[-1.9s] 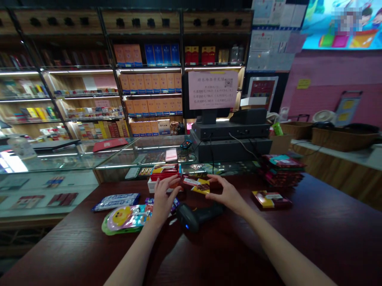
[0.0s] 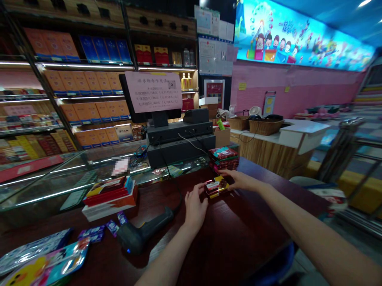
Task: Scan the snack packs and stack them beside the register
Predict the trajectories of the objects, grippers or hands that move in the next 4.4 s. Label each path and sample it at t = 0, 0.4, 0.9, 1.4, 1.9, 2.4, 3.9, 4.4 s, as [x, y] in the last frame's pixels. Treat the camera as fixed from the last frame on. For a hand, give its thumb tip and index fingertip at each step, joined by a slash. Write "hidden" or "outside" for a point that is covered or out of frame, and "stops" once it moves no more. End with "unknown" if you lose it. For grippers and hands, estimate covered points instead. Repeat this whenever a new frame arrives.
left hand: [204, 201]/[206, 187] [206, 203]/[207, 187] [206, 203]/[205, 187] [200, 202]/[199, 185] [167, 197]/[167, 182] [117, 202]/[118, 188] [88, 205]/[87, 193] [89, 206]/[88, 195]
right hand: [230, 189]/[218, 172] [231, 189]/[218, 173] [232, 190]/[218, 172] [230, 188]/[218, 172] [207, 190]/[197, 175] [171, 195]/[163, 183] [122, 189]/[121, 176] [122, 194]/[126, 173]

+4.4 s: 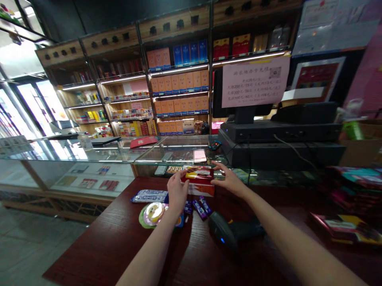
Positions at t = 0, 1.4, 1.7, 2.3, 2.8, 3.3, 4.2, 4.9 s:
yellow and maroon snack pack: [198, 173] [216, 190] [217, 191] [206, 183] [195, 176] [191, 174] [190, 174] [193, 174]
black handheld barcode scanner: [234, 231] [234, 231] [234, 231] [234, 231] [231, 231] [228, 226] [229, 208] [226, 230]
left hand: [186, 181]/[186, 172] [207, 193]/[207, 179] [207, 193]/[206, 180] [197, 189]/[193, 176] [188, 184]/[182, 172] [184, 183]/[178, 171] [183, 183]/[177, 171] [187, 184]/[180, 171]
right hand: [211, 181]/[212, 162] [238, 188]/[233, 185] [238, 187]/[232, 187] [244, 215]/[234, 193] [251, 252]/[225, 216] [241, 237]/[226, 219] [235, 220]/[228, 202] [238, 247]/[223, 222]

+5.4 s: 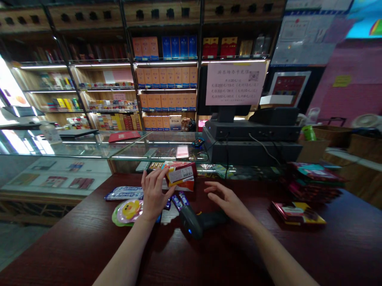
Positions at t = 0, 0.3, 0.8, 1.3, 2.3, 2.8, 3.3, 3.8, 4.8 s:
yellow and maroon snack pack: [181, 173] [189, 178] [196, 182] [199, 187] [200, 184] [227, 189] [274, 194] [302, 207] [307, 213]
left hand: [173, 183]/[168, 169] [178, 186]/[176, 172] [182, 188]/[184, 175] [183, 189]/[189, 177] [186, 190]/[181, 173] [207, 191]/[208, 180] [250, 197]/[251, 186] [287, 214]/[280, 199] [293, 217]/[284, 201]
right hand: [208, 194]/[204, 184] [212, 186]/[209, 176] [217, 181]/[209, 178] [214, 181]/[212, 185] [215, 197]/[217, 175] [242, 206]/[240, 179] [287, 212]/[285, 183] [319, 218]/[304, 185] [326, 221]/[299, 188]

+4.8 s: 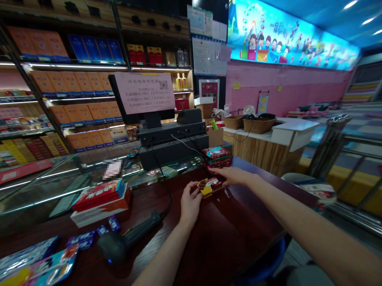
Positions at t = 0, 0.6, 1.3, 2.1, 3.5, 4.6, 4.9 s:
red snack pack with white lettering: [99, 194] [99, 194] [99, 194] [99, 194] [101, 193] [116, 197] [115, 194]
left hand: [203, 193]/[197, 184] [202, 195]/[197, 185] [183, 195]/[180, 182] [108, 203]/[109, 189] [84, 208]/[80, 192] [89, 214]/[92, 202] [96, 213]/[84, 196]
right hand: [224, 186]/[209, 169] [224, 187]/[209, 169] [211, 185]/[200, 174] [160, 196]/[150, 185] [112, 195]/[115, 176] [130, 199]/[135, 187] [134, 190]/[138, 191]

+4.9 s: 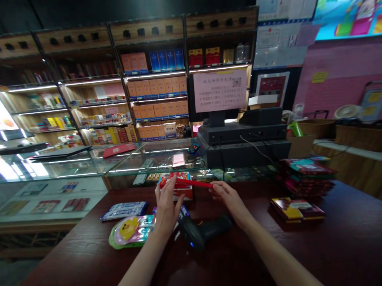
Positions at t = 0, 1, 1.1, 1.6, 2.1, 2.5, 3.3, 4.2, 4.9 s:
red snack pack with white lettering: [192, 183] [185, 185] [182, 184] [185, 183] [178, 182] [167, 180] [164, 180] [163, 180] [169, 181]
black handheld barcode scanner: [203, 231] [203, 231] [203, 231] [203, 231] [203, 231] [201, 233] [206, 210] [201, 219] [196, 236]
left hand: [180, 194]/[175, 178] [173, 193]/[166, 177] [170, 192]/[163, 177] [173, 194]/[167, 177] [167, 194]/[160, 178] [157, 192]/[148, 177] [154, 193]/[145, 179] [154, 193]/[145, 179] [160, 194]/[151, 179]
right hand: [214, 185]/[211, 186] [216, 182]/[209, 184] [216, 183]/[210, 183] [212, 196]/[211, 174] [215, 233]/[204, 201] [216, 249]/[198, 218] [211, 222]/[203, 205] [209, 233]/[199, 212] [205, 245]/[194, 220]

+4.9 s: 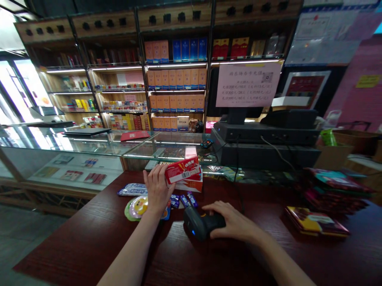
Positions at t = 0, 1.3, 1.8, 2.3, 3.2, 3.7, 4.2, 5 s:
red snack pack with white lettering: [182, 170] [207, 185] [209, 178] [213, 178] [255, 186] [267, 187] [281, 190] [268, 192]
left hand: [172, 180]/[167, 165] [186, 185]/[192, 175] [190, 187]/[191, 172] [194, 188]/[191, 172] [243, 203]/[242, 180] [259, 205]/[255, 183] [272, 211]/[269, 187] [254, 198]/[254, 186]
right hand: [211, 234]/[203, 210] [226, 183]/[221, 189] [229, 183]/[226, 184] [230, 196]/[233, 175] [279, 203]/[267, 170] [291, 203]/[274, 172] [310, 207]/[289, 173] [293, 206]/[271, 177]

